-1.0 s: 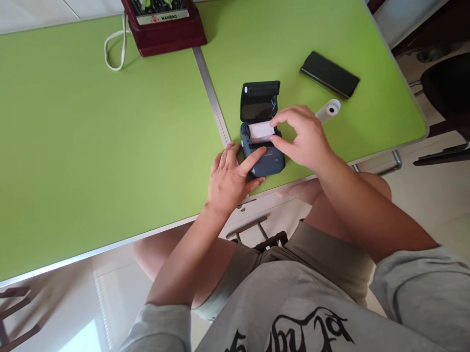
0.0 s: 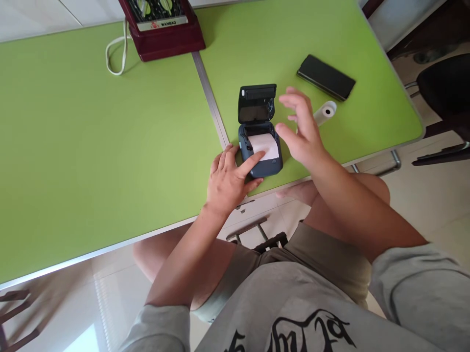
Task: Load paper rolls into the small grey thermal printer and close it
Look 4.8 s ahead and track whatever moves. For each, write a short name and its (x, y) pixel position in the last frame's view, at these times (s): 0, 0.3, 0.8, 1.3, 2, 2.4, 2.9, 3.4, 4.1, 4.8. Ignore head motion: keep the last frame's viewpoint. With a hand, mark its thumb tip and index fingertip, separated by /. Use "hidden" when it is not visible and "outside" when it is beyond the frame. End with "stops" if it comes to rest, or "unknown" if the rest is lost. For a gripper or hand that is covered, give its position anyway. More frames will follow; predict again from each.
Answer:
white paper roll with wide black core: (263, 146) (265, 151) (266, 155) (266, 155) (266, 155) (266, 155) (266, 155) (266, 155) (261, 143) (308, 128)
left hand: (258, 178)/(259, 152) (258, 178)/(259, 154) (258, 179)/(253, 146) (260, 178)/(239, 143) stops
right hand: (272, 127)/(274, 106) (286, 104)/(280, 96) (265, 141)/(260, 123) (273, 133)/(273, 126) (270, 132)/(266, 117) (273, 136)/(266, 115) (273, 134)/(270, 121) (269, 140)/(271, 122) (263, 140)/(256, 136) (290, 128)/(301, 126)

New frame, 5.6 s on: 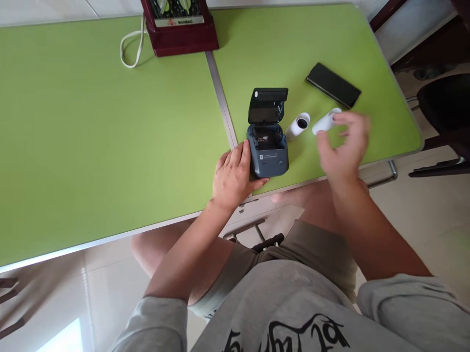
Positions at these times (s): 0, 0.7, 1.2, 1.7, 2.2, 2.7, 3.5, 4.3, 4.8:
white paper roll with narrow core: (328, 121) (319, 127) (323, 127) (322, 127) (294, 129) (268, 129) (271, 149) (274, 155) (274, 155)
left hand: (264, 179)/(247, 141) (263, 179)/(245, 141) (262, 179)/(245, 140) (262, 178)/(246, 140) (262, 178)/(245, 142) (262, 178)/(246, 142) (261, 178)/(263, 152) (262, 178)/(258, 144) (261, 175)/(245, 141)
right hand: (314, 134)/(326, 118) (311, 137)/(316, 122) (315, 134)/(323, 113) (311, 135)/(318, 114) (290, 138)/(300, 124) (268, 134)/(267, 136) (273, 127)/(273, 98) (272, 138)/(287, 157) (279, 143)/(285, 154)

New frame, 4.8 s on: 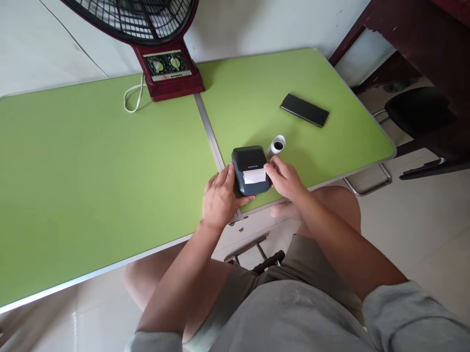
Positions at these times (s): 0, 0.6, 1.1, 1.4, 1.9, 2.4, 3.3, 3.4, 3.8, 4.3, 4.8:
white paper roll with wide black core: (277, 147) (277, 147) (277, 147) (277, 147) (277, 147) (277, 147) (274, 146) (275, 153) (275, 155) (275, 154) (273, 158)
white paper roll with narrow core: (254, 176) (254, 176) (254, 176) (251, 160) (250, 162) (311, 148) (299, 142) stops
right hand: (262, 163)/(270, 171) (260, 167)/(272, 165) (257, 145)/(254, 146) (254, 155)/(250, 156) (258, 162)/(251, 156) (297, 149)/(307, 146) (271, 154)/(271, 139) (273, 159)/(271, 142) (271, 161)/(273, 140) (269, 162)/(268, 146) (269, 164)/(264, 147)

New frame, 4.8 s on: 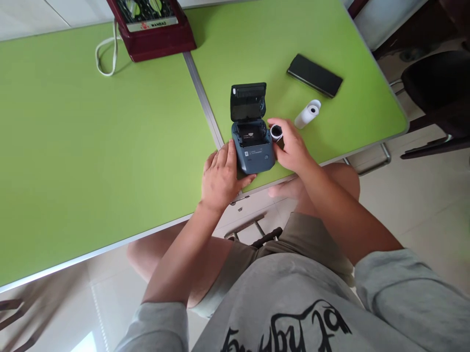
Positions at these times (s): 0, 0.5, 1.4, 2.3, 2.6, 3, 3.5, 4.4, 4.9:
white paper roll with wide black core: (276, 133) (265, 123) (253, 146) (258, 152) (258, 152) (258, 152) (258, 152) (258, 152) (253, 143)
left hand: (253, 173)/(233, 140) (253, 175)/(233, 140) (252, 176)/(251, 147) (253, 175)/(246, 142) (253, 175)/(244, 141) (254, 173)/(232, 141) stops
right hand: (271, 142)/(266, 122) (268, 131)/(268, 118) (268, 140)/(264, 134) (256, 141)/(249, 119) (256, 139)/(248, 119) (268, 124)/(259, 119) (266, 124)/(260, 116) (259, 130)/(262, 109) (258, 137)/(251, 135)

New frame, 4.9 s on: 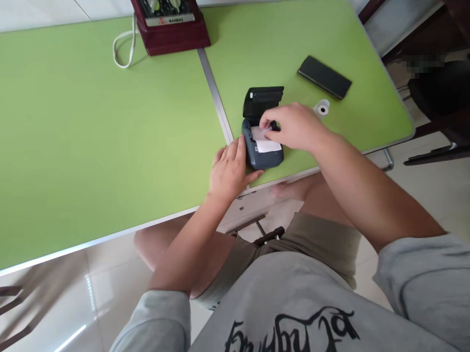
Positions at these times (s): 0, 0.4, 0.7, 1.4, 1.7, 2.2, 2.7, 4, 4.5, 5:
white paper roll with wide black core: (264, 137) (263, 135) (265, 132) (301, 127) (290, 127) (287, 131) stops
white paper roll with narrow core: (322, 109) (322, 109) (322, 109) (322, 109) (322, 109) (322, 109) (322, 109) (309, 127) (308, 129) (269, 122)
right hand: (266, 134)/(260, 132) (265, 137)/(257, 132) (268, 135)/(256, 121) (282, 132)/(292, 133) (280, 136)/(285, 121) (278, 142)/(283, 119) (283, 142)/(290, 117) (297, 137)/(299, 119) (298, 133)/(303, 117) (267, 127)/(260, 119)

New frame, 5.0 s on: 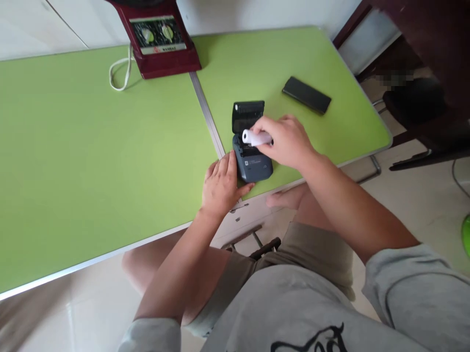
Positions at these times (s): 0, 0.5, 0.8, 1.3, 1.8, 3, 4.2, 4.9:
white paper roll with narrow core: (257, 138) (250, 149) (254, 153) (257, 160) stops
left hand: (250, 182)/(233, 150) (250, 182)/(244, 150) (248, 181)/(250, 156) (248, 181)/(248, 154) (250, 182)/(235, 148) (249, 181)/(235, 149) stops
right hand: (256, 141)/(250, 134) (256, 153)/(253, 159) (260, 127)/(252, 101) (263, 141)/(267, 144) (261, 145)/(266, 146) (266, 151)/(257, 132) stops

